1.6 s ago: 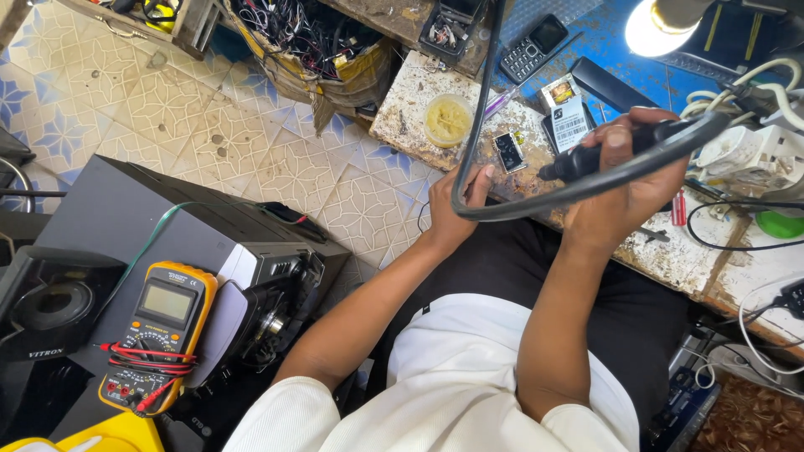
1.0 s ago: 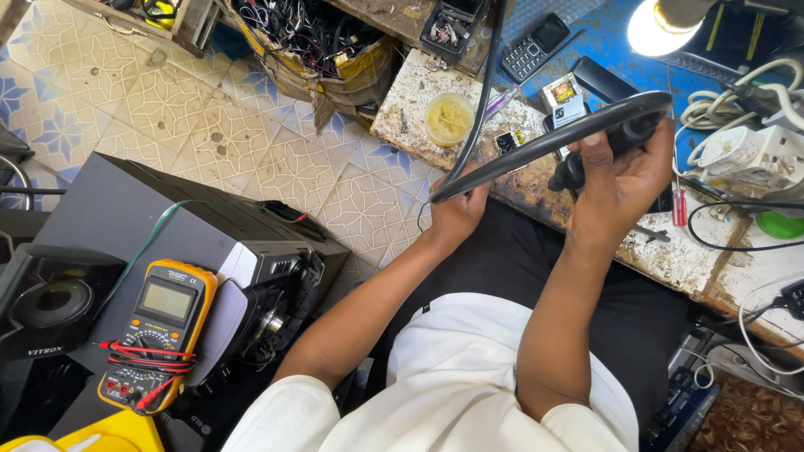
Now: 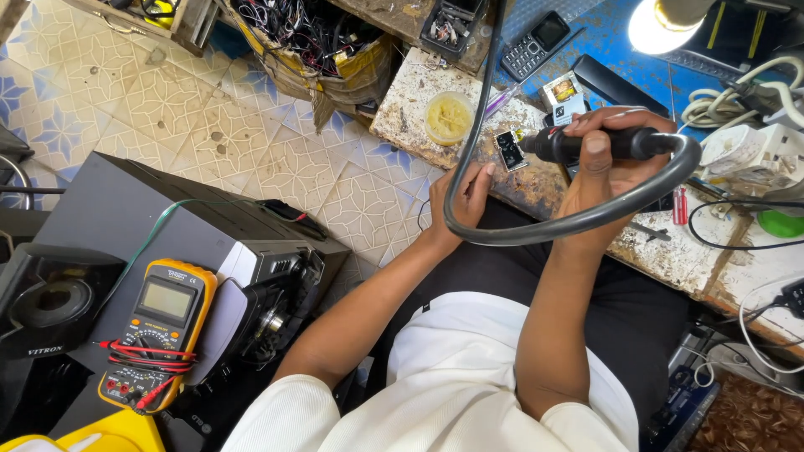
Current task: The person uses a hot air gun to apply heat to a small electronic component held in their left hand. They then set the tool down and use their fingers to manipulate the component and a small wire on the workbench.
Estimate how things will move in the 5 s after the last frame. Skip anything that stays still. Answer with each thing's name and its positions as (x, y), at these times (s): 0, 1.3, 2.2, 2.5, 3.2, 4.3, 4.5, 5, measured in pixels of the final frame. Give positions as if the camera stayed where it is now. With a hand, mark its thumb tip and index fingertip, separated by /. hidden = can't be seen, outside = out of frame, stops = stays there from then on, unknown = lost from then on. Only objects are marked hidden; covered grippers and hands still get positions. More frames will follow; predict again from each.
black hot air gun with hose: (590, 146) (583, 143) (579, 144) (579, 145) (579, 145) (597, 161) (603, 160) (710, 183)
left hand: (490, 168)/(478, 194) (490, 168)/(482, 192) (491, 168)/(480, 193) (491, 168)/(480, 193) (490, 169)/(477, 195) (531, 198)/(519, 213) (562, 227)/(544, 233) (610, 235)/(616, 223)
right hand: (594, 129)/(615, 128) (585, 128)/(605, 126) (583, 126)/(598, 125) (583, 125)/(595, 123) (579, 124)/(591, 124) (570, 141)/(591, 128) (575, 146)/(593, 126) (681, 161)/(693, 149)

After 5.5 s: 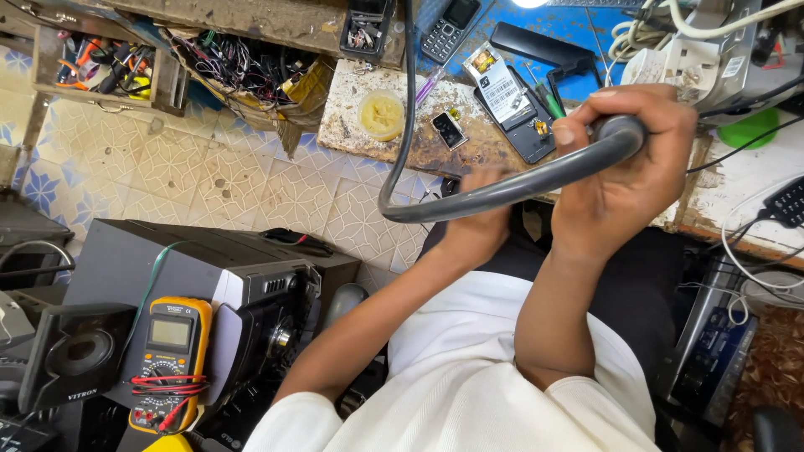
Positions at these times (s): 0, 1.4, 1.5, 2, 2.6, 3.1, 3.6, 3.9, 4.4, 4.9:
black hot air gun with hose: (616, 136) (501, 111) (499, 111) (497, 109) (503, 110) (503, 109) (529, 109) (529, 108) (504, 111) (486, 111)
left hand: (490, 204)/(517, 177) (432, 176)/(438, 166) (436, 178)/(439, 165) (431, 182)/(444, 167) (436, 180)/(448, 167) stops
right hand: (572, 117)/(605, 108) (498, 89)/(513, 84) (497, 89)/(512, 86) (496, 91)/(518, 85) (503, 90)/(524, 85) (502, 89)/(522, 86) (510, 96)/(536, 92) (508, 97)/(538, 92) (502, 97)/(528, 87) (485, 92)/(504, 86)

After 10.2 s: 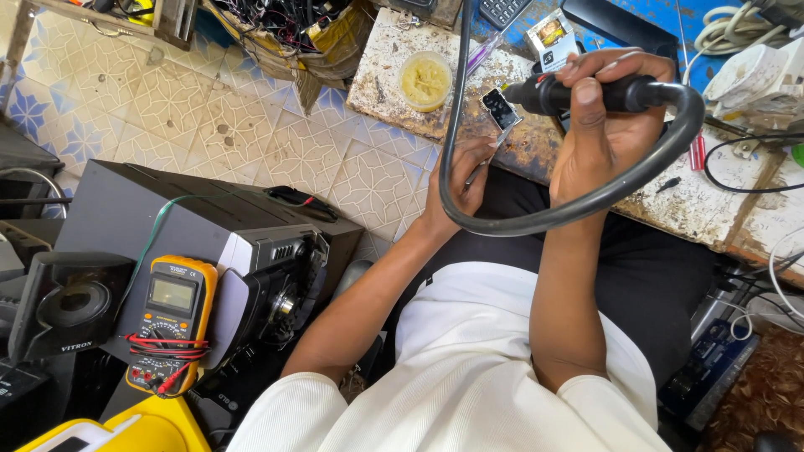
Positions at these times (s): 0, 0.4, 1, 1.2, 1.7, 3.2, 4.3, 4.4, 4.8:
black hot air gun with hose: (580, 95) (607, 105) (632, 115) (632, 113) (643, 116) (566, 147) (670, 130) (667, 133) (688, 144)
small phone circuit board with screen: (500, 109) (500, 109) (500, 109) (500, 109) (500, 109) (516, 93) stops
metal tweezers: (487, 154) (487, 155) (478, 151) (476, 149) (464, 167) hidden (486, 112) (487, 103) (502, 50)
left hand: (485, 162)/(494, 152) (488, 162)/(495, 150) (477, 159)/(483, 146) (476, 160)/(480, 147) (476, 160)/(484, 149) (481, 147)/(495, 139) (483, 148)/(501, 127) (486, 145)/(507, 124) (509, 101)/(517, 69)
right hand: (587, 82)/(607, 81) (609, 94)/(628, 90) (613, 98)/(634, 91) (611, 96)/(632, 91) (625, 102)/(643, 93) (532, 160)/(531, 127) (669, 111)/(678, 103) (668, 116)/(676, 106) (669, 131)/(679, 118)

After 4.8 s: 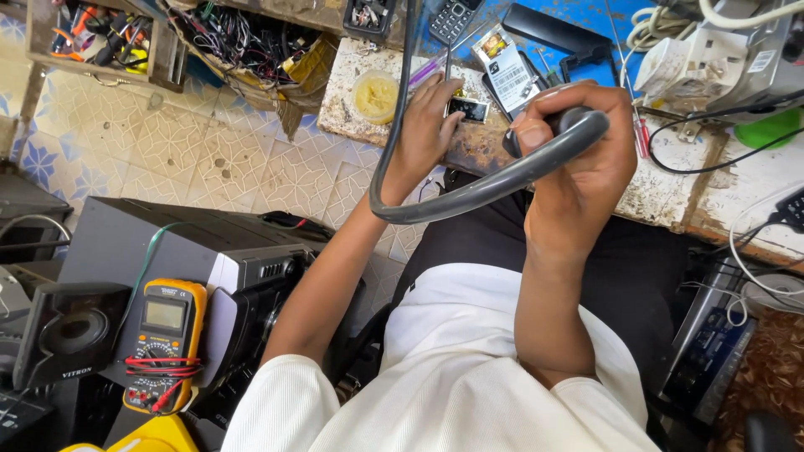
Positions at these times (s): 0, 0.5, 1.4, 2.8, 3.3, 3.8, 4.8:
black hot air gun with hose: (555, 129) (566, 125) (492, 113) (494, 116) (419, 132) (375, 186) outside
small phone circuit board with screen: (467, 109) (461, 120) (453, 119) stops
metal tweezers: (447, 69) (467, 73) (401, 107) (401, 108) (403, 104) (410, 93) (426, 102)
left hand: (461, 113)/(463, 84) (469, 126)/(466, 107) (414, 143)/(425, 124) (414, 144)/(425, 125) (421, 141)/(429, 123) (439, 144)/(420, 118) (446, 141)/(444, 119)
right hand: (532, 120)/(550, 109) (549, 118)/(567, 105) (499, 95)/(513, 91) (490, 102)/(507, 96) (393, 178)/(390, 185) (305, 252)/(300, 265) (340, 17)/(273, 20)

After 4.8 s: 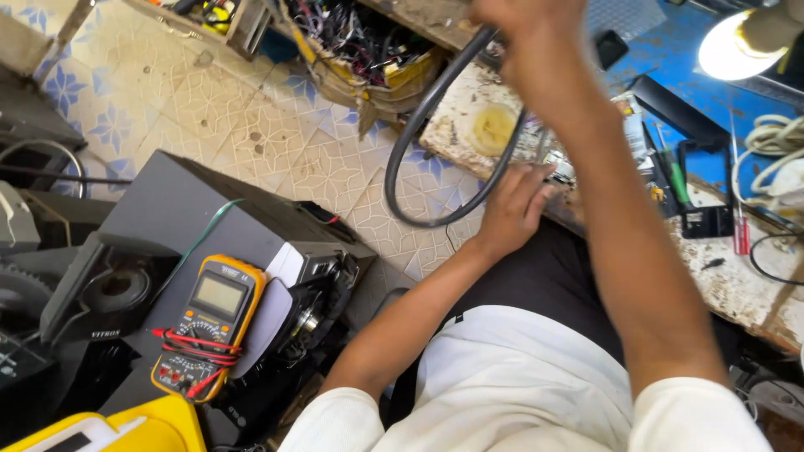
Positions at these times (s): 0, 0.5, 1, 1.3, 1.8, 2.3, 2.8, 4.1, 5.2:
black hot air gun with hose: (492, 23) outside outside outside outside outside hidden hidden hidden
metal tweezers: (541, 148) (544, 144) (547, 138) (545, 130) (549, 129) (559, 137) (556, 150) stops
tiny electronic component with wire: (641, 164) (641, 164) (641, 164) (641, 164) (653, 149) (637, 175) (598, 226) (603, 229) (595, 234)
left hand: (546, 189)/(551, 168) (551, 190)/(555, 166) (543, 187)/(554, 160) (548, 187)/(553, 153) (553, 185)/(554, 148) (555, 187)/(561, 158) (595, 216)/(597, 219) (600, 220)/(612, 215) (586, 216)/(600, 215)

